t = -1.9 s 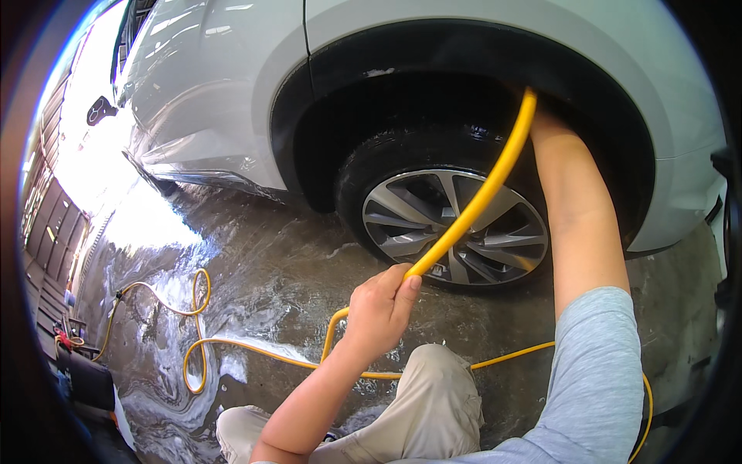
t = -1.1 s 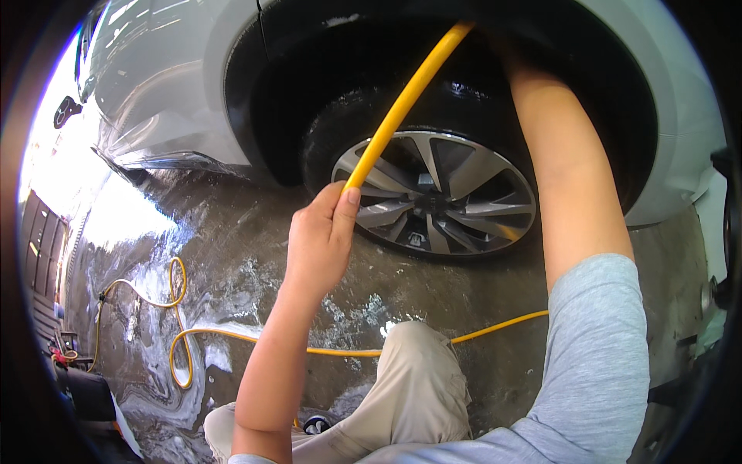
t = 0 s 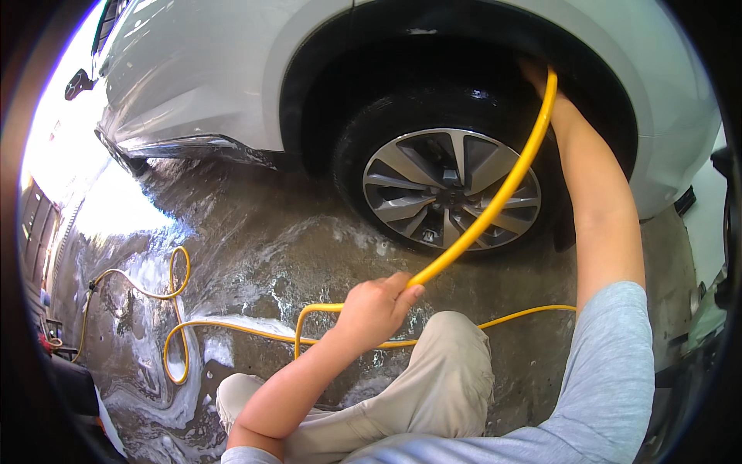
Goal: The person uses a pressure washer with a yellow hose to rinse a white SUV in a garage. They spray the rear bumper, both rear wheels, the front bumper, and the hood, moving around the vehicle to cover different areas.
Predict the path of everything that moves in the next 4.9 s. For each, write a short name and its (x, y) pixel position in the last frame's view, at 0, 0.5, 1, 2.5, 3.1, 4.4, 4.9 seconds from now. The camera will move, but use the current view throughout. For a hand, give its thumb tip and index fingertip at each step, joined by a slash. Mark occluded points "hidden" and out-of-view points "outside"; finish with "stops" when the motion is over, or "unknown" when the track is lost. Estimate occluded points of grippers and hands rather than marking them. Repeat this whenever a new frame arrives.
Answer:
yellow hose with black spray nozzle: (501, 200) (425, 208) (389, 261) (394, 254) (395, 208) (353, 223) (369, 235)
left hand: (419, 291)/(405, 289) (351, 324)/(333, 324) (305, 349)/(297, 349) (314, 334)/(308, 335) (308, 300)/(304, 298) (275, 298)/(260, 285) (294, 310)/(283, 300)
right hand: (503, 48)/(506, 38) (353, 67)/(364, 66) (330, 140)/(343, 136) (350, 84)/(364, 78) (384, 56)/(403, 49) (336, 126)/(357, 123) (336, 116)/(348, 118)

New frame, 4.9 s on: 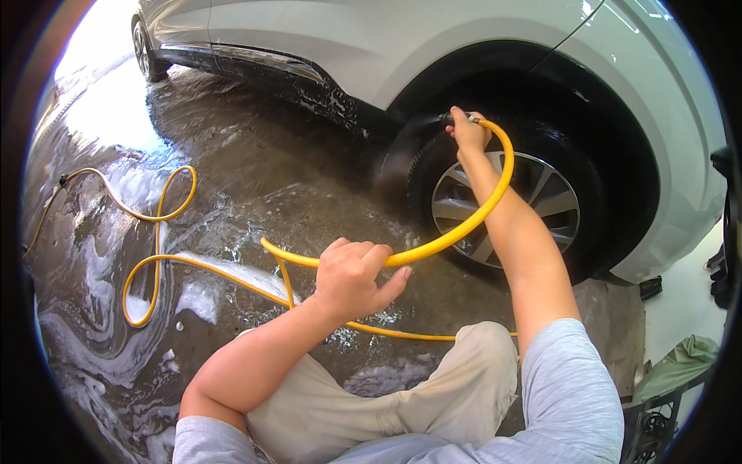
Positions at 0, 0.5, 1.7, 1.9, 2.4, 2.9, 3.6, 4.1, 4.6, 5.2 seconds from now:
yellow hose with black spray nozzle: (475, 219) (503, 196) (546, 267) (547, 278) (549, 331) (535, 345) (549, 375) (537, 393) (526, 385) (563, 456)
left hand: (399, 271)/(389, 256) (402, 258)/(407, 235) (395, 319)/(379, 315) (384, 321)/(368, 316) (397, 327)/(383, 322) (365, 335)/(346, 328) (391, 338)/(375, 329) (374, 347)/(358, 338) (351, 360)/(336, 350) (310, 463)/(279, 436)
right hand: (453, 106)/(458, 113) (551, 91)/(561, 98) (553, 109)/(560, 107) (578, 131)/(588, 132) (618, 241)/(623, 247) (581, 202)/(601, 199) (612, 262)/(620, 265) (573, 271)/(582, 271) (522, 249)/(532, 246) (599, 268)/(611, 265)

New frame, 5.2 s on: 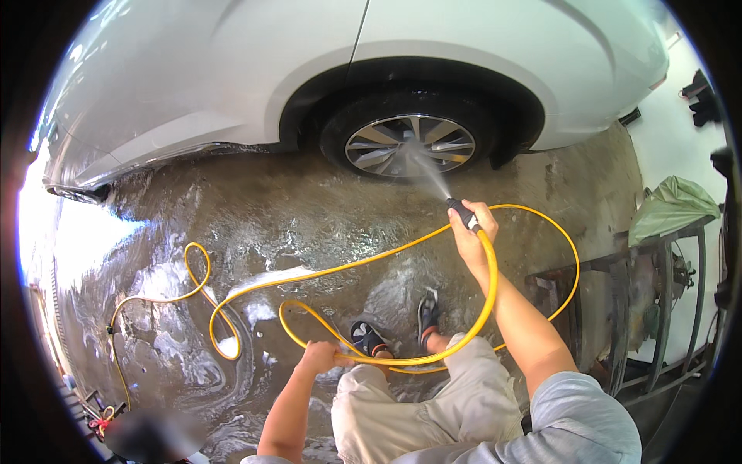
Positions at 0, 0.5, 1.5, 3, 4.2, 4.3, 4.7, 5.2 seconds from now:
yellow hose with black spray nozzle: (473, 332) (462, 400) (400, 452) (208, 377) (218, 384) (218, 385) (177, 374) (181, 366)
left hand: (354, 364)/(337, 357) (348, 414)/(331, 406) (296, 441)/(282, 433) (213, 413)/(208, 417) (222, 418)/(219, 421) (222, 418)/(219, 422) (213, 419)/(216, 425) (201, 416)/(203, 421)
right hand: (453, 213)/(464, 207) (456, 295)/(471, 286) (354, 375)/(369, 365) (183, 290)/(181, 269) (198, 283)/(198, 264) (196, 282)/(195, 262) (131, 281)/(121, 269) (157, 278)/(151, 262)

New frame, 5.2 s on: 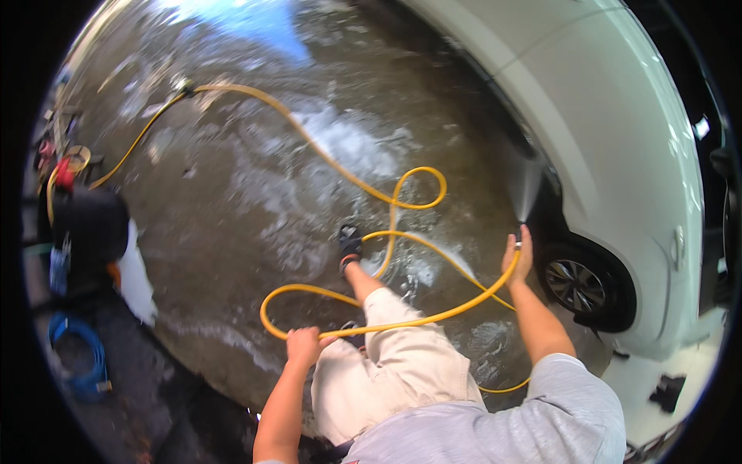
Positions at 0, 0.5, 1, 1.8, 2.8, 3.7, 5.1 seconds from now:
yellow hose with black spray nozzle: (452, 312) (446, 249) (434, 228) (307, 149) (298, 104) (312, 69) (216, 3)
left hand: (334, 339)/(316, 340) (316, 275)/(295, 269) (305, 231)/(285, 228) (217, 150)/(208, 146) (220, 149)/(208, 152) (235, 124)/(223, 127) (159, 30)/(151, 32)
right hand: (512, 235)/(523, 223) (483, 152)/(492, 136) (498, 149)/(508, 137) (413, 97)/(429, 90) (360, 51)/(369, 40) (356, 21)/(361, 11) outside

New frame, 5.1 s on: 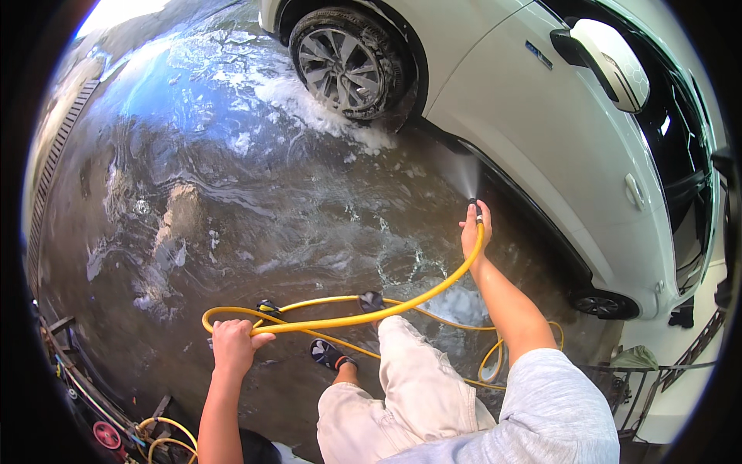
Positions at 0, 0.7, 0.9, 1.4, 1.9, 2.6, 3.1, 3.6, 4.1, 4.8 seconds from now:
yellow hose with black spray nozzle: (406, 306) (370, 199) (344, 202) (330, 184) (196, 106) (232, 132) (269, 130) (247, 121) (226, 103) (282, 120)
left hand: (271, 337)/(246, 339) (224, 233)/(207, 227) (232, 242)/(218, 233) (217, 199)/(205, 194) (144, 138)/(136, 132) (188, 117)/(185, 113) (232, 104)/(220, 101) (238, 94)/(229, 89) (218, 91)/(212, 81) (248, 102)/(243, 97)
right hand: (471, 204)/(475, 200) (408, 110)/(414, 107) (367, 86)/(374, 75) (409, 105)/(416, 105) outside (362, 58)/(369, 63) (367, 84)/(374, 89) (342, 75)/(348, 81) (326, 70)/(337, 78) (354, 102)/(364, 108)

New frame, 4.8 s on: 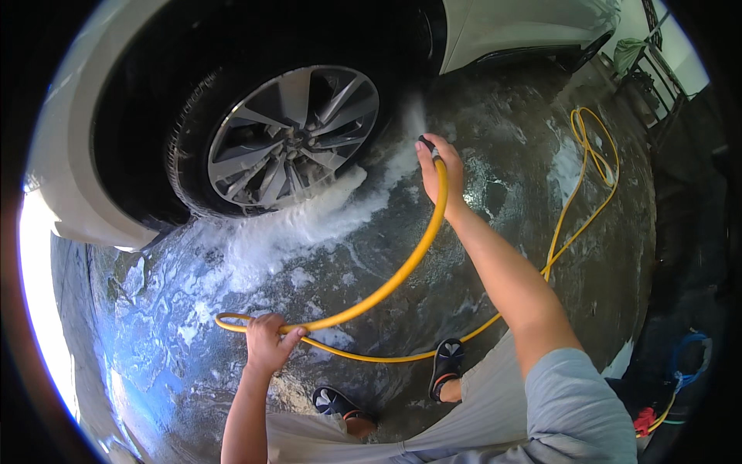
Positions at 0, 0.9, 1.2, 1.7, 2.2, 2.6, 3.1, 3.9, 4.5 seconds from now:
yellow hose with black spray nozzle: (397, 280) (396, 267) (385, 254) (376, 252) (367, 242) (364, 246) (385, 255) (374, 238) (376, 229)
left hand: (305, 330)/(283, 333) (318, 300)/(296, 305) (315, 293)/(294, 300) (316, 294)/(296, 301) (309, 288)/(291, 297) (313, 289)/(293, 298) (316, 293)/(295, 299) (302, 279)/(285, 291) (305, 272)/(287, 286)
right hand: (421, 144)/(429, 135) (429, 130)/(436, 122) (420, 115)/(430, 105) (393, 119)/(404, 106) (387, 103)/(400, 89) (359, 92)/(369, 72) (407, 117)/(418, 103) (393, 111)/(390, 81) (436, 83)/(436, 87)

